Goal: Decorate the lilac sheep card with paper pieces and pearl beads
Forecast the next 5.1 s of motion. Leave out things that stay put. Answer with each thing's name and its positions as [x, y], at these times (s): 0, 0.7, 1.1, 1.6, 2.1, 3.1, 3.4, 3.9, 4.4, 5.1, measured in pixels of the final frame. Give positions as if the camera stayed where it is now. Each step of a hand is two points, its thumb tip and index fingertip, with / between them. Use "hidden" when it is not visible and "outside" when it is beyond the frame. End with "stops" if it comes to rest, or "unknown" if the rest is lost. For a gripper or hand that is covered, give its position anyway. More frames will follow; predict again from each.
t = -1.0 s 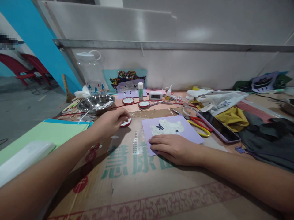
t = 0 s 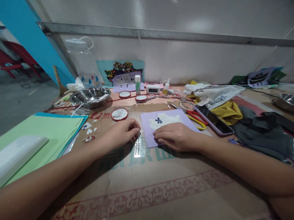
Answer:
left hand: [139, 128]/[139, 132] [151, 131]/[149, 130] [152, 132]/[151, 133] [122, 112]/[122, 113] [129, 114]/[131, 115] [147, 135]/[150, 141] [147, 134]/[148, 141] [145, 136]/[146, 144] stops
right hand: [159, 142]/[155, 141] [152, 130]/[150, 126] [152, 129]/[150, 130] [153, 130]/[153, 129] [152, 130]/[151, 130] [151, 134]/[152, 133] [151, 135]/[151, 134] [149, 138]/[150, 137] [149, 140]/[149, 138] [151, 134]/[151, 135]

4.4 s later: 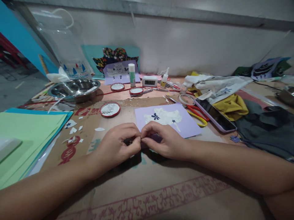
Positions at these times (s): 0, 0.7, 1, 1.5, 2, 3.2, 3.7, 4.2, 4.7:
right hand: [142, 141]/[143, 139] [145, 134]/[145, 135] [145, 133]/[144, 135] [142, 140]/[144, 137] [145, 136]/[145, 134] [142, 140]/[144, 137] [144, 136]/[145, 134] [145, 134]/[145, 133] [143, 137]/[145, 134]

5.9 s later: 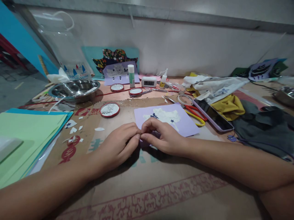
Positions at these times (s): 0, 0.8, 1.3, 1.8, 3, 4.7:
left hand: [139, 135]/[139, 144] [140, 131]/[142, 141] [142, 132]/[144, 141] [142, 133]/[144, 142] [135, 122]/[136, 125] unknown
right hand: [142, 137]/[143, 135] [144, 131]/[140, 131] [145, 130]/[141, 131] [145, 130]/[142, 131] [147, 125]/[144, 126] [146, 129]/[144, 130]

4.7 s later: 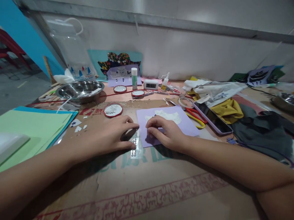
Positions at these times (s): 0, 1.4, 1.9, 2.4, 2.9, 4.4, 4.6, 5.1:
right hand: [148, 129]/[147, 130] [145, 143]/[144, 144] [148, 149]/[147, 151] [146, 144]/[145, 145] [147, 145]/[146, 147] [150, 148]/[148, 151] [150, 149]/[149, 151] [147, 146]/[147, 150]

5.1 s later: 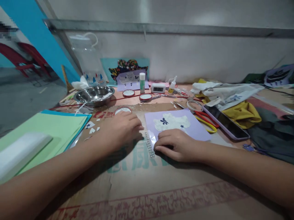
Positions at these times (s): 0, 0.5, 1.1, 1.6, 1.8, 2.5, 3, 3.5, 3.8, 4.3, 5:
left hand: [141, 127]/[137, 128] [120, 111]/[122, 113] [123, 115]/[122, 118] [121, 109]/[118, 113] [121, 109]/[121, 112] [121, 112]/[120, 114] [116, 112]/[121, 110] [154, 137]/[156, 135] [158, 138]/[156, 140] [156, 137]/[156, 137] [153, 132]/[154, 134]
right hand: [156, 149]/[156, 153] [156, 147]/[155, 148] [156, 146]/[156, 147] [156, 147]/[155, 148] [156, 148]/[155, 149] [156, 148]/[156, 149] [156, 148]/[155, 149] [159, 138]/[157, 137] [158, 139]/[154, 137] [158, 137]/[155, 138] [157, 137]/[155, 138]

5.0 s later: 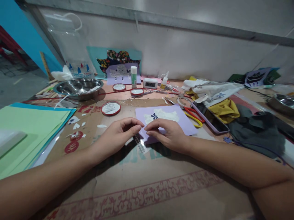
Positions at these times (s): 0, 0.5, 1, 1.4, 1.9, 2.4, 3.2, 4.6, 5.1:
left hand: [143, 127]/[144, 129] [136, 130]/[136, 132] [141, 126]/[143, 128] [143, 127]/[141, 126] [139, 127]/[140, 122] [140, 123]/[142, 123] [142, 125]/[144, 126] [148, 136]/[145, 136] [145, 133]/[147, 135]
right hand: [146, 131]/[144, 132] [147, 131]/[144, 133] [147, 131]/[144, 133] [147, 131]/[144, 132] [148, 131]/[146, 132] [148, 131]/[146, 133] [148, 131]/[145, 133] [148, 137]/[150, 143] [147, 135]/[150, 142]

